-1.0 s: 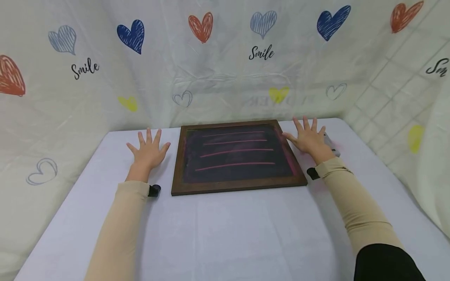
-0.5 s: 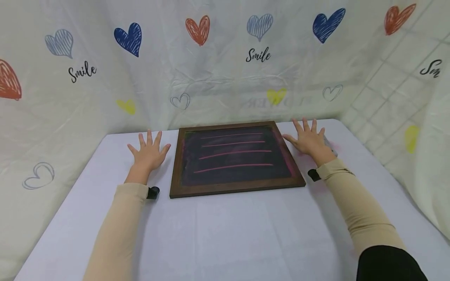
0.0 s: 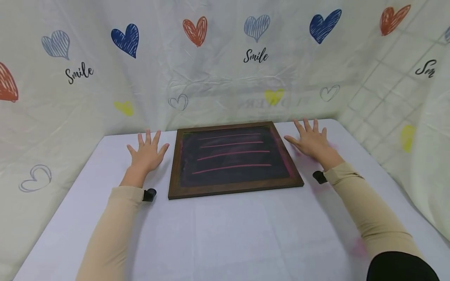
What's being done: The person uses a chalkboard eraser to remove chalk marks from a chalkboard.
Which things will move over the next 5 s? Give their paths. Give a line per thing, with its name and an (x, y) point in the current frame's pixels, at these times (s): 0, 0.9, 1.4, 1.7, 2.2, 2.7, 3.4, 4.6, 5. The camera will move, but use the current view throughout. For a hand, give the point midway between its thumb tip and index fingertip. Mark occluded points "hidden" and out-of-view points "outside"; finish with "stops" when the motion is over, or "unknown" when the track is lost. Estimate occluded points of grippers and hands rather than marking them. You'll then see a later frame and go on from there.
gray chalkboard eraser: (319, 145) (319, 145) (319, 145) (316, 145) (315, 145) (314, 144) (318, 141) (301, 140) (288, 145)
left hand: (168, 138) (173, 149) unknown
right hand: (296, 127) (306, 139) (316, 140) (320, 139) (321, 139) (320, 139) (325, 136) (304, 136) (291, 142)

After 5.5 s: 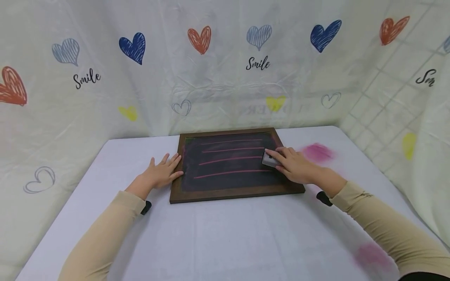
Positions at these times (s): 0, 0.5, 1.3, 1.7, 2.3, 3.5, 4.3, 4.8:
gray chalkboard eraser: (271, 159) (268, 167) (261, 168) (251, 168) (226, 171) (218, 172) (260, 166) (230, 168)
right hand: (278, 159) (272, 166) (265, 168) (254, 168) (228, 171) (221, 172) (264, 165) (233, 168)

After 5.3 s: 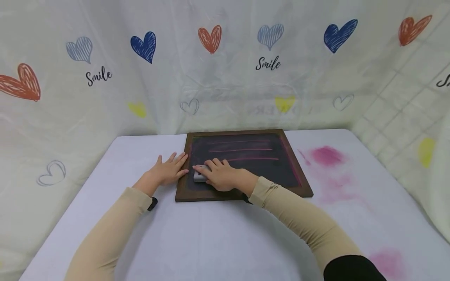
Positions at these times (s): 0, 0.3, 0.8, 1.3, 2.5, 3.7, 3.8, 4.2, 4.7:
gray chalkboard eraser: (202, 175) (198, 172) (200, 167) (240, 158) (233, 156) (205, 154) (207, 153) (220, 150) (249, 146)
right hand: (205, 174) (200, 172) (203, 167) (244, 156) (236, 154) (208, 153) (210, 152) (224, 148) (254, 144)

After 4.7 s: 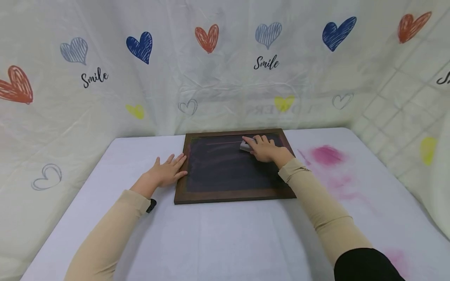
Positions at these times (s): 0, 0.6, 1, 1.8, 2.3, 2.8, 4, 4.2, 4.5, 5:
gray chalkboard eraser: (248, 146) (263, 144) (245, 145) (203, 150) (243, 143) (265, 141) (208, 159) (223, 155) (256, 146) (260, 145)
right hand: (253, 144) (268, 141) (249, 141) (207, 148) (249, 140) (271, 138) (213, 157) (228, 152) (260, 144) (266, 143)

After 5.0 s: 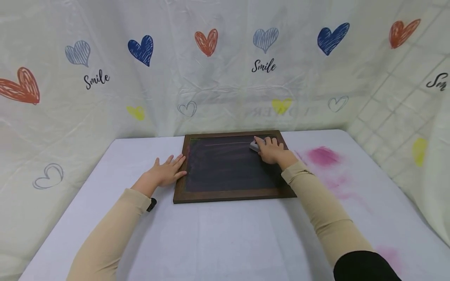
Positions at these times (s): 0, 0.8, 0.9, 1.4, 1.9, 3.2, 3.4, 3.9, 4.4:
gray chalkboard eraser: (257, 146) (223, 150) (217, 154) (217, 156) (247, 148) (251, 139) (250, 139) (239, 140) (220, 141)
right hand: (263, 144) (228, 149) (221, 152) (222, 154) (252, 146) (257, 138) (255, 138) (244, 139) (223, 140)

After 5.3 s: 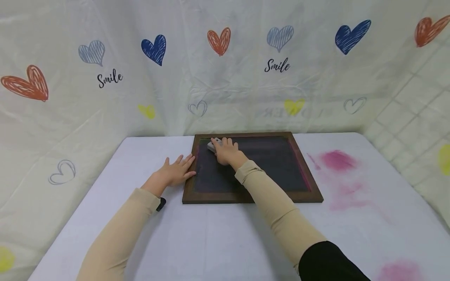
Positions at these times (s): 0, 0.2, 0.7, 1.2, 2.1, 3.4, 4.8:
gray chalkboard eraser: (215, 146) (226, 144) (261, 143) (273, 141) (223, 156) (245, 144) (263, 142)
right hand: (219, 145) (230, 143) (266, 140) (279, 140) (228, 156) (250, 143) (268, 140)

